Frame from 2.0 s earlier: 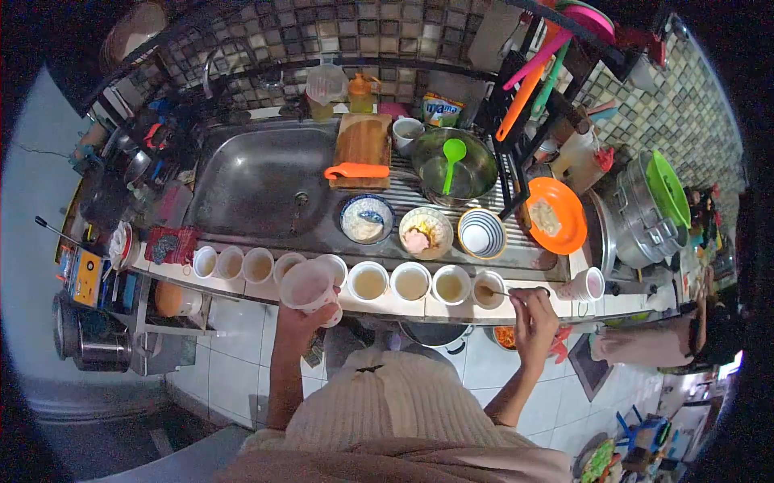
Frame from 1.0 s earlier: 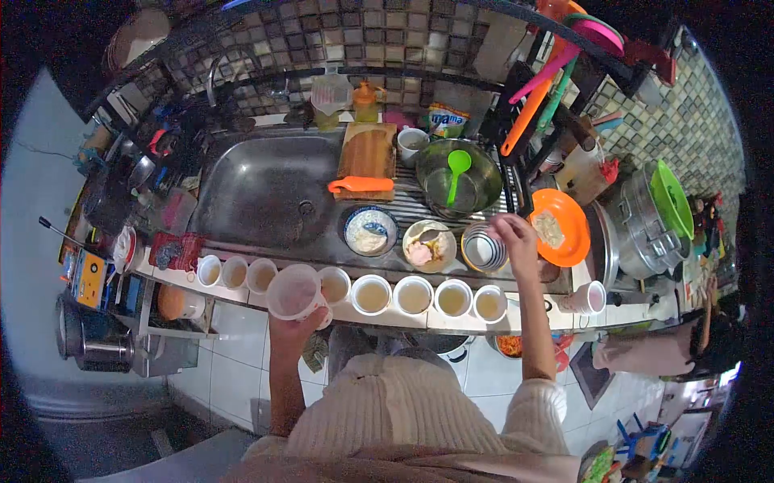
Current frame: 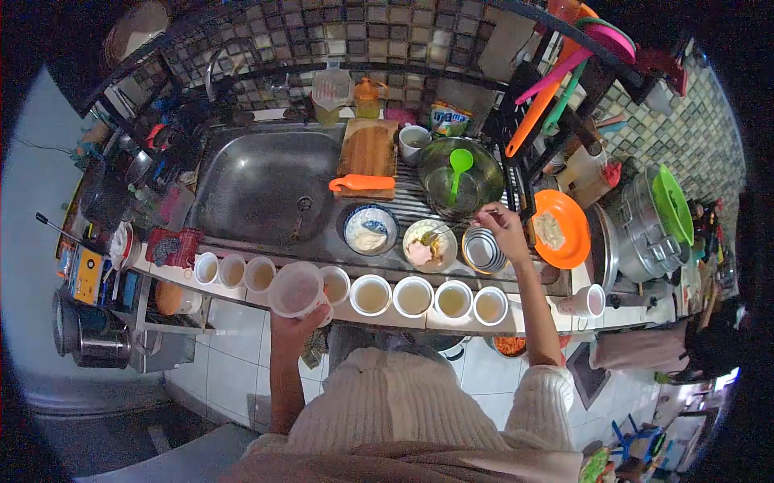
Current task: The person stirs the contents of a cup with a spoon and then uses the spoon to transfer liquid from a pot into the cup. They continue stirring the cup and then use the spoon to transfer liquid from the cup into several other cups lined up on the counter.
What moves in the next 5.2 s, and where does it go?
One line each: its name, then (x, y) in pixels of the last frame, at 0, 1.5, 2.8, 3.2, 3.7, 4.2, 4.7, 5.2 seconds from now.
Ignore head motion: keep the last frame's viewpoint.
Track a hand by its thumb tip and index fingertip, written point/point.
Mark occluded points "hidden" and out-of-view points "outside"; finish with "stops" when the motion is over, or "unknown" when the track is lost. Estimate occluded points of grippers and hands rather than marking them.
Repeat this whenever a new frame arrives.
white plastic cup: (298, 291) (303, 296) (391, 295) (408, 311) (401, 320) (383, 310) (357, 285) (401, 210)
long metal spoon: (474, 222) (485, 228) (496, 229) (448, 317) (433, 350) (420, 293) (352, 240) (396, 169)
left hand: (326, 309)/(307, 279) (332, 317)/(311, 283) (407, 322)/(393, 279) (420, 329)/(402, 284) (418, 339)/(402, 290) (403, 330)/(381, 286) (378, 310)/(356, 267) (419, 232)/(394, 191)
right hand: (482, 215)/(479, 213) (489, 216)/(489, 220) (567, 225)/(556, 221) (518, 335)/(519, 328) (440, 388)/(458, 381) (491, 266)/(476, 254) (455, 192)/(465, 185) (481, 186)/(484, 185)

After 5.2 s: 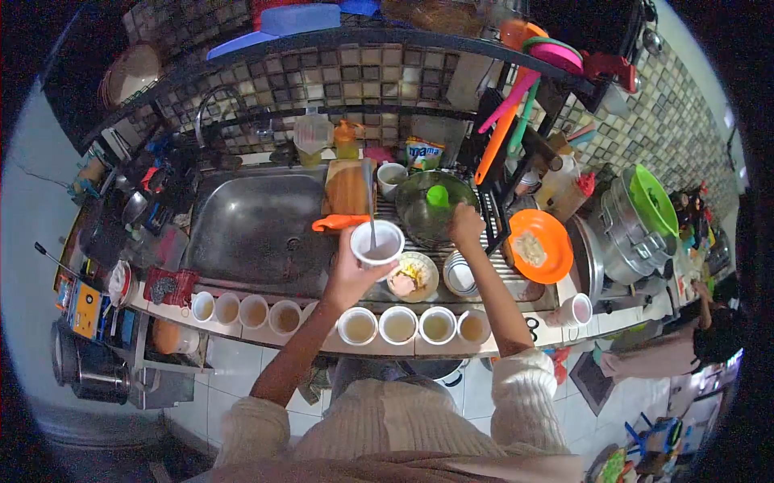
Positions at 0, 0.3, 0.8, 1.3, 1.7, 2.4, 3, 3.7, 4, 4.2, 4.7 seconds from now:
white plastic cup: (377, 245) (399, 227) (408, 227) (412, 226) (408, 219) (400, 224) (407, 229) (399, 222) (394, 225) (392, 225) (399, 229)
long metal spoon: (370, 208) (400, 195) (413, 198) (422, 191) (413, 180) (397, 194) (412, 197) (400, 194) (382, 197) (380, 199) (405, 198)
green plastic ladle: (446, 202) (439, 210) (449, 200) (444, 205) (417, 198) (446, 227) (454, 206) (444, 189) (454, 213) (445, 225) (451, 216)
left hand: (395, 263)/(369, 228) (415, 245)/(390, 217) (422, 241)/(396, 217) (427, 237)/(402, 218) (424, 232)/(398, 209) (414, 239)/(390, 212) (418, 244)/(394, 218) (414, 239)/(391, 212) (409, 240)/(385, 212) (407, 241)/(384, 213) (411, 245)/(390, 217)
right hand: (457, 214)/(459, 214) (460, 211)/(463, 211) (476, 195)/(478, 199) (476, 198)/(477, 204) (465, 226)/(459, 210) (466, 225)/(466, 225) (485, 196)/(484, 197) (478, 224)/(476, 217) (470, 226)/(468, 220) (460, 228)/(459, 226) (478, 211)/(475, 211)

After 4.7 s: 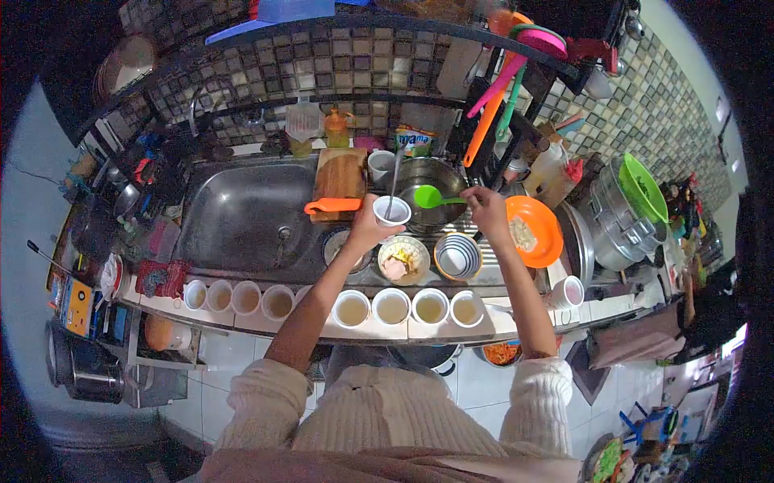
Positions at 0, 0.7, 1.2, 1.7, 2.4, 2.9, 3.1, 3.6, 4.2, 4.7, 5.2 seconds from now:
white plastic cup: (391, 213) (394, 210) (387, 209) (387, 214) (396, 212) (366, 214) (333, 226) (294, 234) (390, 207) (399, 200) (336, 201)
long metal spoon: (395, 182) (396, 191) (383, 180) (386, 185) (403, 178) (370, 180) (335, 184) (277, 199) (400, 174) (408, 165) (338, 163)
green plastic ladle: (441, 199) (418, 182) (444, 199) (436, 208) (411, 188) (435, 207) (430, 201) (425, 211) (436, 184) (421, 177) (433, 201)
left hand: (402, 228)/(381, 201) (409, 227)/(386, 200) (403, 225)/(380, 200) (401, 230)/(381, 204) (411, 229)/(391, 202) (387, 233)/(359, 197) (357, 247)/(328, 207) (314, 255)/(291, 214) (405, 221)/(383, 194) (416, 213)/(393, 187) (359, 219)/(330, 184)
right hand: (468, 194)/(465, 193) (452, 212)/(446, 202) (459, 212)/(459, 204) (463, 198)/(461, 200) (453, 219)/(446, 213) (456, 211)/(458, 205) (454, 214)/(455, 206) (451, 197)/(456, 199) (479, 171)/(469, 177) (452, 199)/(451, 192) (452, 198)/(454, 198)

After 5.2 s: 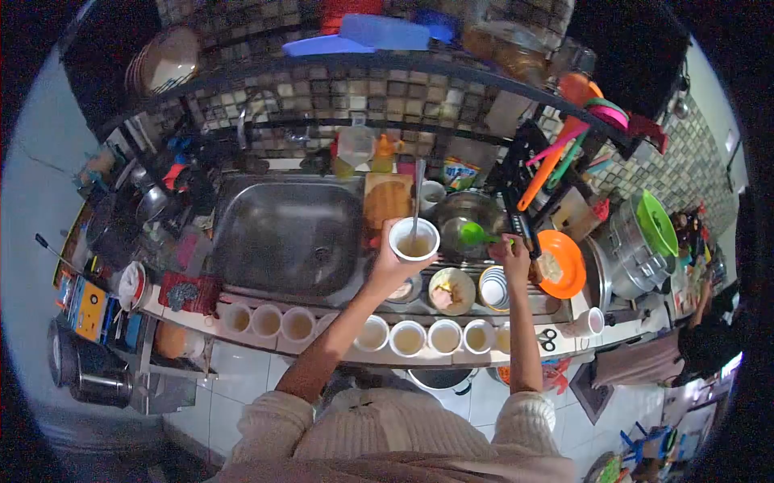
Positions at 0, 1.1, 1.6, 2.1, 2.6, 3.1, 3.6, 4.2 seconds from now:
white plastic cup: (414, 240) (236, 324) (236, 318) (234, 313) (227, 308) (229, 314) (235, 324) (241, 320)
long metal spoon: (417, 203) (213, 326) (209, 310) (205, 300) (201, 302) (207, 321) (204, 315) (218, 310)
green plastic ladle: (483, 237) (462, 225) stops
left hand: (435, 259)/(409, 222) (254, 344)/(235, 303) (252, 342)/(237, 295) (250, 335)/(234, 290) (243, 330)/(229, 285) (245, 339)/(233, 292) (250, 350)/(237, 300) (254, 345)/(242, 296)
right hand: (503, 237)/(503, 236) (217, 331)/(221, 327) (212, 315)/(215, 309) (207, 304)/(213, 297) (204, 307)/(206, 301) (205, 330)/(207, 322) (213, 322)/(213, 314) (233, 312)/(229, 311)

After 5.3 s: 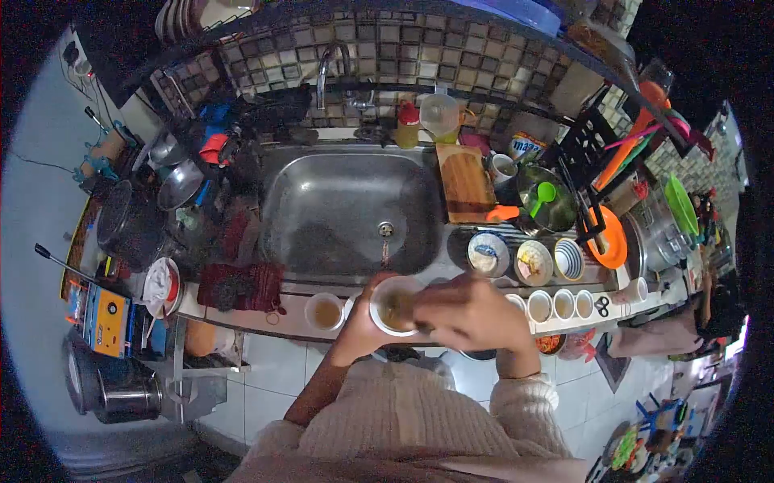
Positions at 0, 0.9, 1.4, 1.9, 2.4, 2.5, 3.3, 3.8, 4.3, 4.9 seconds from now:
white plastic cup: (398, 307) (378, 313) (377, 319) (371, 313) (375, 300) (376, 302) (346, 301) (343, 302) (366, 299) (464, 295)
long metal spoon: (414, 320) (391, 342) (389, 311) (367, 318) (400, 294) (386, 291) (331, 306) (344, 308) (372, 312) (512, 316)
left hand: (419, 334)/(398, 279) (400, 341)/(378, 282) (401, 347)/(375, 291) (405, 340)/(373, 282) (402, 330)/(370, 267) (401, 331)/(370, 270) (375, 331)/(345, 270) (370, 329)/(340, 271) (391, 331)/(367, 266) (483, 328)/(474, 268)
right hand: (429, 318)/(416, 304) (404, 347)/(395, 330) (409, 324)/(403, 311) (379, 326)/(378, 310) (444, 299)/(445, 278) (426, 303)/(416, 287) (368, 313)/(354, 308) (373, 313)/(360, 303) (395, 316)/(386, 305) (524, 325)/(514, 318)

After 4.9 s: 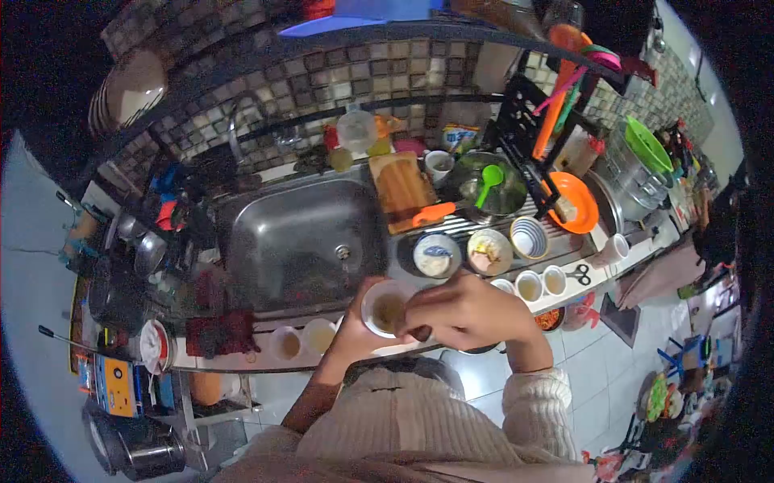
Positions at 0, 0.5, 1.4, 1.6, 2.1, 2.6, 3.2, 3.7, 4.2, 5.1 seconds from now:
white plastic cup: (387, 309) (490, 278) (532, 274) (542, 279) (541, 279) (543, 275) (547, 274) (550, 276) (554, 279) (555, 282)
long metal spoon: (405, 328) (526, 256) (577, 258) (586, 259) (579, 265) (583, 266) (585, 258) (587, 257) (586, 263) (592, 271)
left hand: (415, 337)/(391, 280) (514, 302)/(492, 249) (550, 296)/(535, 251) (557, 296)/(536, 255) (555, 298)/(533, 256) (561, 292)/(536, 253) (562, 290)/(542, 254) (565, 292)/(547, 255) (569, 293)/(551, 256) (572, 299)/(553, 262)
right hand: (419, 336)/(411, 330) (534, 259)/(526, 253) (598, 278)/(586, 271) (594, 265)/(583, 261) (588, 269)/(579, 265) (594, 271)/(587, 267) (590, 254)/(583, 252) (591, 253)/(584, 252) (590, 259)/(583, 256) (600, 268)/(590, 267)

